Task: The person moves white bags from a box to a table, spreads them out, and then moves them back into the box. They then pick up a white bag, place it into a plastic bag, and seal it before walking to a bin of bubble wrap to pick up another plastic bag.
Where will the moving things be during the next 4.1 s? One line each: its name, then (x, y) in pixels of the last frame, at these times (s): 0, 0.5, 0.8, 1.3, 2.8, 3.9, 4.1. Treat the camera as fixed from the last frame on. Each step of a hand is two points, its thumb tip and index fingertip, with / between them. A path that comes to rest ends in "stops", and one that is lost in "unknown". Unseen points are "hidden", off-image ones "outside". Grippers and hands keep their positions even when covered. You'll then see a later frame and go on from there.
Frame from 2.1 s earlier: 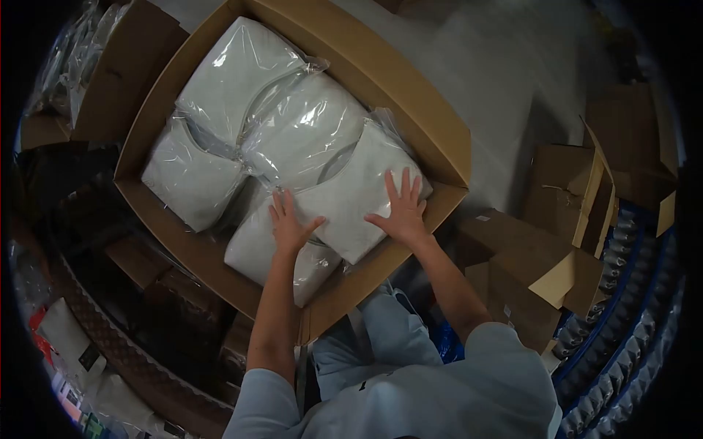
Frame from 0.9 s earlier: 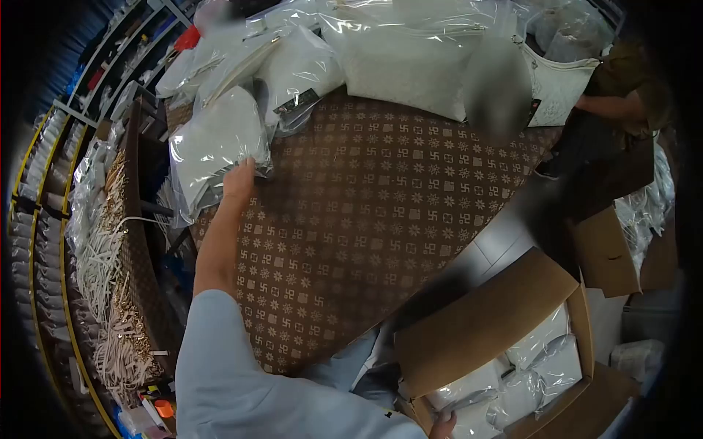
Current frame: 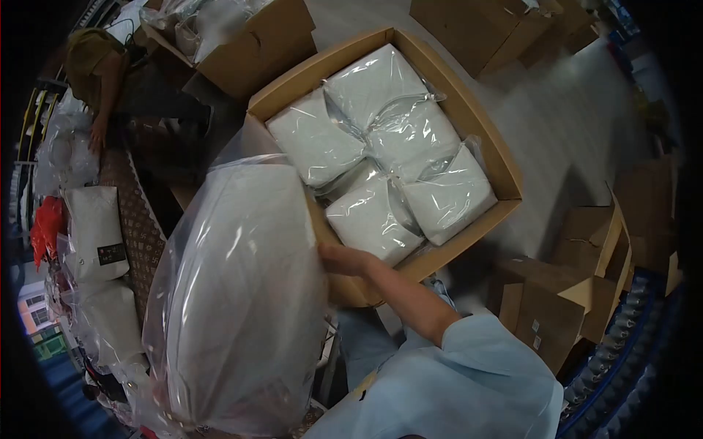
white handbag in plastic wrap: (244, 294) (405, 210) (394, 183) (375, 184) (303, 147) stops
white handbag in plastic wrap: (139, 378) (139, 378) (139, 378) (139, 378) (139, 378) (185, 378) (195, 354)
left hand: (187, 373)/(176, 355) (395, 227)/(372, 206) (373, 199)/(354, 188) (349, 196)/(338, 192) (194, 392)/(181, 396) (181, 390)/(187, 389) (154, 421)/(143, 406)
right hand: (314, 249)/(295, 256) (454, 208)/(435, 214) (435, 184)/(425, 178) (413, 177)/(404, 176) (387, 228)/(380, 204) (204, 384)/(199, 367) (214, 371)/(205, 364)

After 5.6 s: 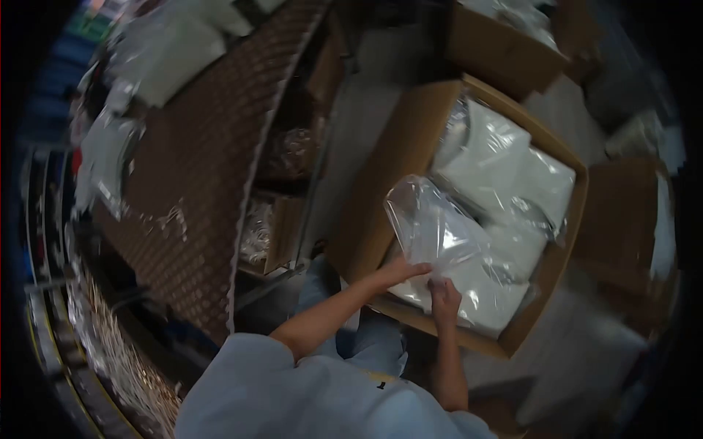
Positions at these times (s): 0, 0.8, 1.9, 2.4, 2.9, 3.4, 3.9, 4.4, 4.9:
white handbag in plastic wrap: (110, 159) (110, 159) (63, 155) (29, 217) (447, 344) (491, 306) (510, 303) (500, 297) (500, 297)
clear plastic zip bag: (434, 225) (133, 187) (155, 171) (155, 171) (155, 171) (155, 171) (155, 171) (155, 171) (137, 181)
left hand: (425, 270)/(415, 247) (117, 211)/(106, 220) (45, 175)/(47, 168) unknown
right hand: (435, 283)/(436, 283) (215, 241)/(219, 220) (191, 207)/(194, 190) (71, 213)/(43, 143) (427, 355)/(450, 330) (497, 330)/(492, 328) (465, 311)/(498, 314) (446, 324)/(476, 312) (333, 243)/(347, 222)

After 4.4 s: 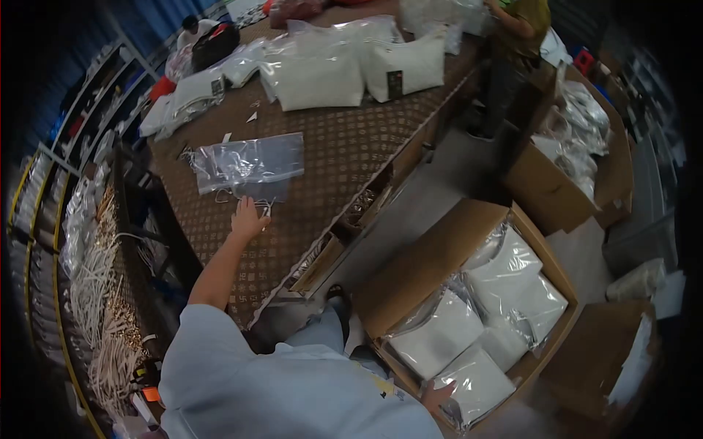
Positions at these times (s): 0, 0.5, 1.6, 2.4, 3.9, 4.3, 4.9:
clear plastic zip bag: (248, 165) (247, 161) (172, 164) (236, 168) (190, 182) (190, 182) (224, 185)
white handbag with dark tag: (404, 68) (404, 68) (404, 68) (404, 68) (249, 215) (320, 203) (362, 197)
left hand: (268, 218)/(251, 198) (255, 172)/(255, 170) (173, 177)/(175, 185) (267, 179)/(263, 180) (192, 211)/(215, 202) (239, 181)/(253, 178) (248, 227)/(244, 220)
right hand: (428, 384)/(455, 382) (385, 289)/(401, 278) (284, 32)/(283, 30) (341, 27)/(344, 15) (209, 127)/(204, 160) (258, 171)/(251, 174) (345, 138)/(345, 149)

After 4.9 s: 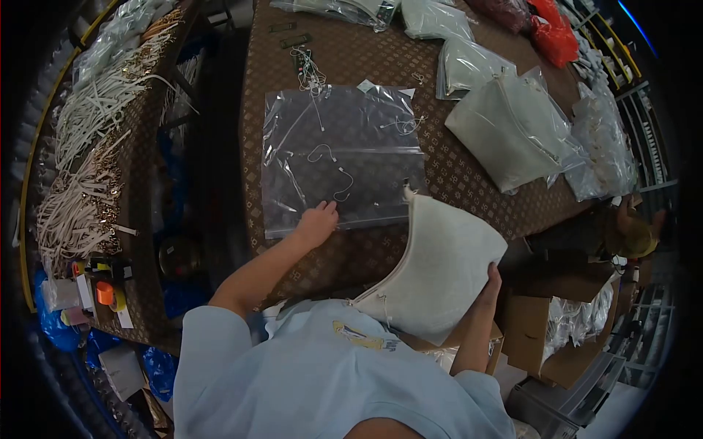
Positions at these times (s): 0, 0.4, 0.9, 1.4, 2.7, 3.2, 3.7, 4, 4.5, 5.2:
clear plastic zip bag: (341, 159) (339, 146) (336, 111) (354, 157) (397, 161) (414, 155) (365, 156) (363, 152) (378, 152) (395, 154)
white handbag with dark tag: (439, 269) (428, 252) (414, 224) stops
left hand: (331, 223)/(332, 212) (336, 207)/(333, 203) (358, 149)/(355, 148) (387, 219)/(385, 202) (393, 207)/(393, 203) (384, 178)/(385, 173) (315, 191)/(319, 185) (271, 177)/(273, 171) (274, 176)/(272, 176) (359, 196)/(358, 187)
right hand: (494, 261)/(479, 252) (482, 241)/(470, 236) (455, 196)/(454, 193) (402, 190)/(398, 200) (394, 205)/(389, 207) (413, 211)/(420, 209) (427, 204)/(429, 204) (456, 191)/(458, 189) (475, 190)/(480, 189) (449, 242)/(460, 240)

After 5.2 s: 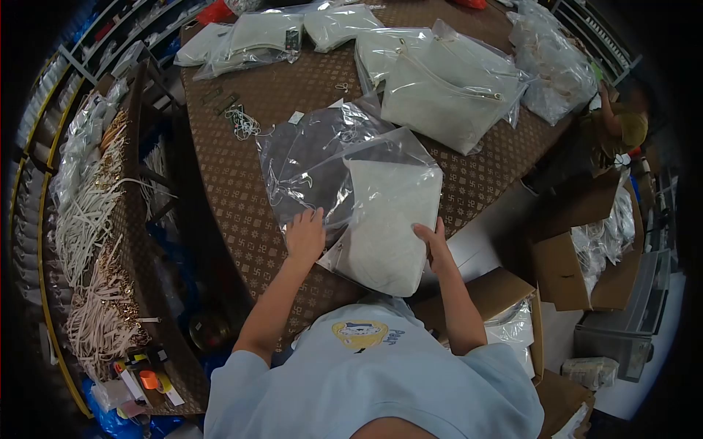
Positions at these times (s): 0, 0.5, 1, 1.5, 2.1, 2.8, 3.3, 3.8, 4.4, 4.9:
clear plastic zip bag: (335, 170) (332, 161) (338, 159) (338, 167) (328, 161) (340, 220) (315, 222) (309, 226) (316, 218) (321, 212)
white handbag with dark tag: (387, 225) (445, 259) (367, 245) (354, 217) (345, 191) (350, 234) (327, 213) (318, 212) (320, 211) (311, 195)
left hand: (318, 221)/(314, 213) (342, 184)/(341, 175) (350, 201)/(353, 188) (293, 236)/(280, 221) (283, 242)/(282, 235) (285, 309)/(289, 311) (268, 308)/(278, 306) (295, 300)/(295, 291) (324, 302)/(316, 290) (313, 305)/(303, 294)
right hand: (417, 229)/(436, 220) (501, 277)/(491, 251) (395, 232)/(395, 212) (388, 214)/(389, 205) (391, 200)/(400, 193) (420, 271)/(416, 272) (390, 287)/(393, 290) (323, 321)/(326, 322) (371, 265)/(376, 242) (338, 250)/(337, 216)

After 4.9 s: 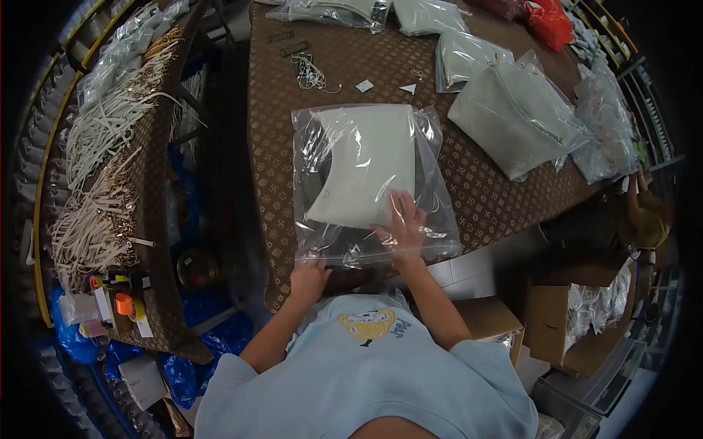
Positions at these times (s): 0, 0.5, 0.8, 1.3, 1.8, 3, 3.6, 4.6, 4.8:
clear plastic zip bag: (371, 184) (362, 177) (370, 174) (373, 144) (359, 156) (367, 171) (359, 166) (359, 191) (353, 213)
white handbag with dark tag: (367, 165) (354, 151) (356, 153) (377, 147) (375, 210) (377, 204) (370, 175) (379, 153) (375, 170)
left hand: (329, 274)/(322, 260) (323, 264)/(310, 241) (294, 250)/(291, 227) (265, 107)/(289, 87) outside (258, 76)/(269, 77) (300, 207)/(274, 196) (308, 221)/(317, 227) (288, 240)/(299, 239)
right hand: (379, 228)/(393, 193) (444, 228)/(457, 214) (469, 208)/(470, 201) (487, 178)/(482, 175) (493, 181)/(487, 181) (502, 135)/(499, 146) (422, 206)/(418, 208) (384, 288)/(377, 282) (354, 324)/(348, 319)

